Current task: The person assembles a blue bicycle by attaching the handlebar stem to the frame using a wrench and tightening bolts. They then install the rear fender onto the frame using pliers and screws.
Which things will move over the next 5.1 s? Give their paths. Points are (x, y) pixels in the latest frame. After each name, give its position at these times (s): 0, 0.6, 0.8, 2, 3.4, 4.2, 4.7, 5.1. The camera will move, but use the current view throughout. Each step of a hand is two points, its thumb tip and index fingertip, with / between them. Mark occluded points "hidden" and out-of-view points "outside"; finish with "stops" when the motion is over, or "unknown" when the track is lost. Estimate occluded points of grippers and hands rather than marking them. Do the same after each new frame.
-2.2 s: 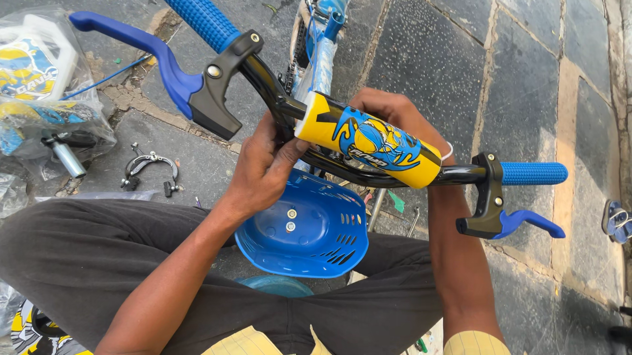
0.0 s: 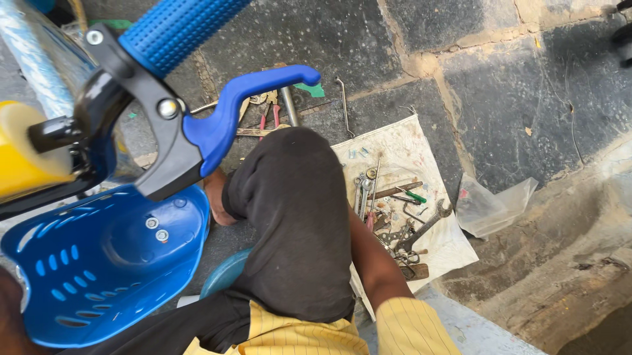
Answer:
long silver ring wrench: hidden (340, 123) (317, 115) outside outside outside outside outside
right hand: (319, 166)/(322, 161) (340, 119)/(332, 116) (339, 70)/(339, 54) outside outside outside outside outside

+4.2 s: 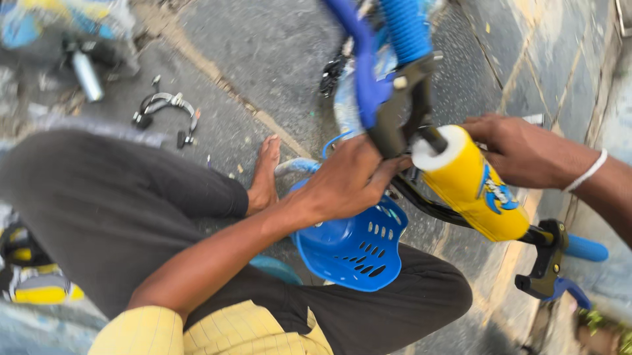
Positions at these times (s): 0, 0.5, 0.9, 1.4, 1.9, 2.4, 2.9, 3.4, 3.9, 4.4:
black handlebar with blue grips and yellow pad: (472, 185) (454, 190) (453, 186) (457, 182) (457, 178) (460, 180) (457, 178) stops
long silver ring wrench: (506, 122) (479, 85) (479, 75) (479, 64) (485, 68) (491, 72) hidden hidden hidden hidden
left hand: (402, 166)/(401, 145) (399, 166)/(390, 136) (400, 168)/(388, 138) (401, 165)/(390, 137) (403, 166)/(391, 138) (401, 167)/(393, 137) (398, 162)/(389, 130) stops
right hand: (460, 157)/(451, 138) (462, 165)/(449, 143) (470, 163)/(459, 150) (476, 161)/(464, 143) (478, 157)/(471, 156) (474, 156)/(466, 133) (459, 164)/(453, 143) (464, 168)/(454, 141) (461, 170)/(448, 144) (459, 171)/(445, 145)

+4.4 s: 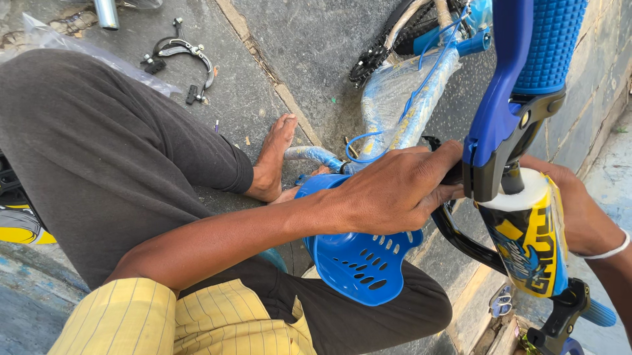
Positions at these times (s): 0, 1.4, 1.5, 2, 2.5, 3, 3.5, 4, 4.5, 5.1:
black handlebar with blue grips and yellow pad: (524, 235) (520, 231) (521, 227) (521, 227) (518, 220) (523, 227) (525, 231) (525, 225) (530, 227) (534, 231)
long silver ring wrench: hidden hidden hidden (561, 120) (557, 102) (553, 85) hidden hidden hidden (544, 116)
left hand: (459, 197)/(465, 159) (456, 199)/(456, 160) (456, 196)/(465, 155) (459, 195)/(463, 161) (457, 188)/(464, 151) (459, 193)/(466, 149) (456, 193)/(467, 149) (460, 191)/(470, 163) (467, 190)/(478, 156) (469, 193)/(480, 161)
right hand: (500, 219)/(493, 189) (502, 208)/(498, 184) (505, 197)/(510, 175) (509, 162)/(508, 141) (490, 201)/(476, 188) (509, 176)/(496, 145) (510, 198)/(515, 171) (506, 204)/(508, 179) (500, 198)/(497, 175) (514, 181)/(510, 156)

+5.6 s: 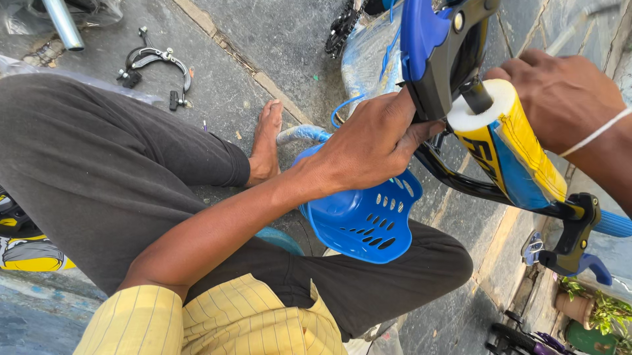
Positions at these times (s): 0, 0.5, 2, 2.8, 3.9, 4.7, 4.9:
black handlebar with blue grips and yellow pad: (508, 148) (506, 158) (506, 193) (500, 197) (408, 234) (410, 221) (444, 205)
long silver ring wrench: (551, 51) (514, 26) (621, 238) (616, 246) (501, 104) (494, 99) (516, 170)
left hand: (433, 133)/(432, 106) (429, 141)/(435, 121) outside outside (403, 203)/(429, 180) (418, 199)/(444, 178) (442, 199)/(472, 179)
right hand: (505, 116)/(501, 87) (489, 112)/(483, 93) (605, 229)/(581, 253) (603, 234)/(579, 257) (473, 133)/(486, 107) (482, 122)/(494, 114) (497, 151)/(514, 162)

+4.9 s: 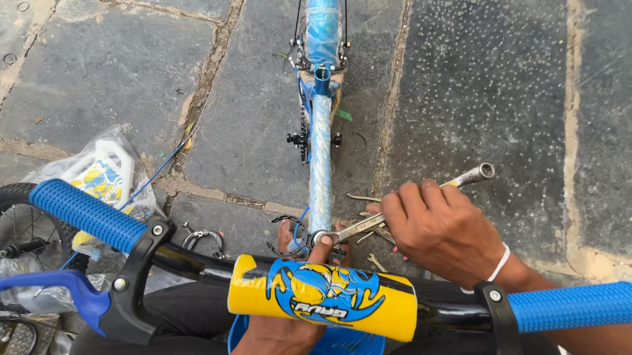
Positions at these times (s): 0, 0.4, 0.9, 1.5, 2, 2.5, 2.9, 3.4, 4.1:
black handlebar with blue grips and yellow pad: (322, 298) (312, 293) (329, 274) (343, 250) (343, 252) (335, 249) (339, 247) (320, 251) (311, 241)
long silver ring wrench: (403, 206) (306, 158) (387, 196) (410, 206) (337, 176) (348, 158) (392, 194) (326, 158) (313, 157)
left hand: (332, 284)/(344, 253) (330, 284)/(343, 257) (334, 287)/(347, 259) (342, 285)/(352, 258) (342, 287)/(349, 265) (336, 284)/(347, 262) (338, 284)/(347, 263) (332, 289)/(334, 256) (328, 281)/(324, 250)
right hand: (362, 206)/(397, 198) (292, 172)/(297, 146) (379, 191)/(411, 188) (389, 198)/(426, 203) (327, 172)/(343, 158) (331, 155)/(337, 132) (375, 187)/(401, 189) (308, 156)/(309, 135) (291, 150)/(300, 125)

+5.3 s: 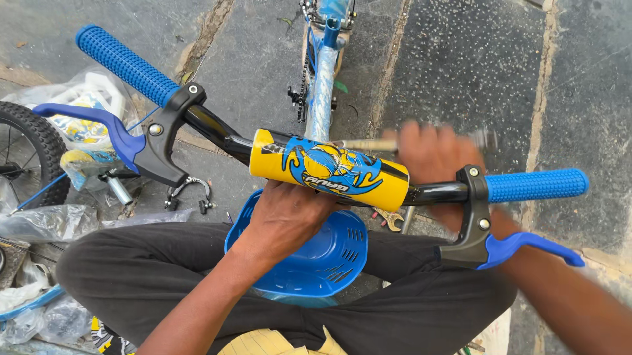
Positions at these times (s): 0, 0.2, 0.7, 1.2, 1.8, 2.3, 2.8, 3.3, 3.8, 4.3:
black handlebar with blue grips and yellow pad: (329, 171) (329, 169) (334, 181) (331, 174) (346, 180) (333, 190) (332, 185) (333, 191) (332, 174) (327, 196)
long silver ring wrench: (405, 144) (398, 122) (357, 96) (376, 94) (412, 166) (338, 97) (400, 124) (355, 100) (412, 127) (351, 100)
left hand: (334, 203)/(338, 179) (330, 201)/(342, 170) (336, 215)/(341, 187) (343, 215)/(346, 178) (351, 216)/(352, 188) (353, 220)/(359, 188) (350, 225)/(358, 185) (349, 221)/(361, 191) (353, 218)/(360, 180) (347, 209)/(358, 177)
right hand: (382, 132)/(411, 142) (377, 115)/(405, 120) (343, 99)/(361, 87) (357, 88)/(375, 67) (408, 160)/(428, 167) (332, 100)/(341, 86) (383, 125)/(412, 124) (340, 101)/(354, 87) (395, 121)/(422, 128) (335, 93)/(353, 80)

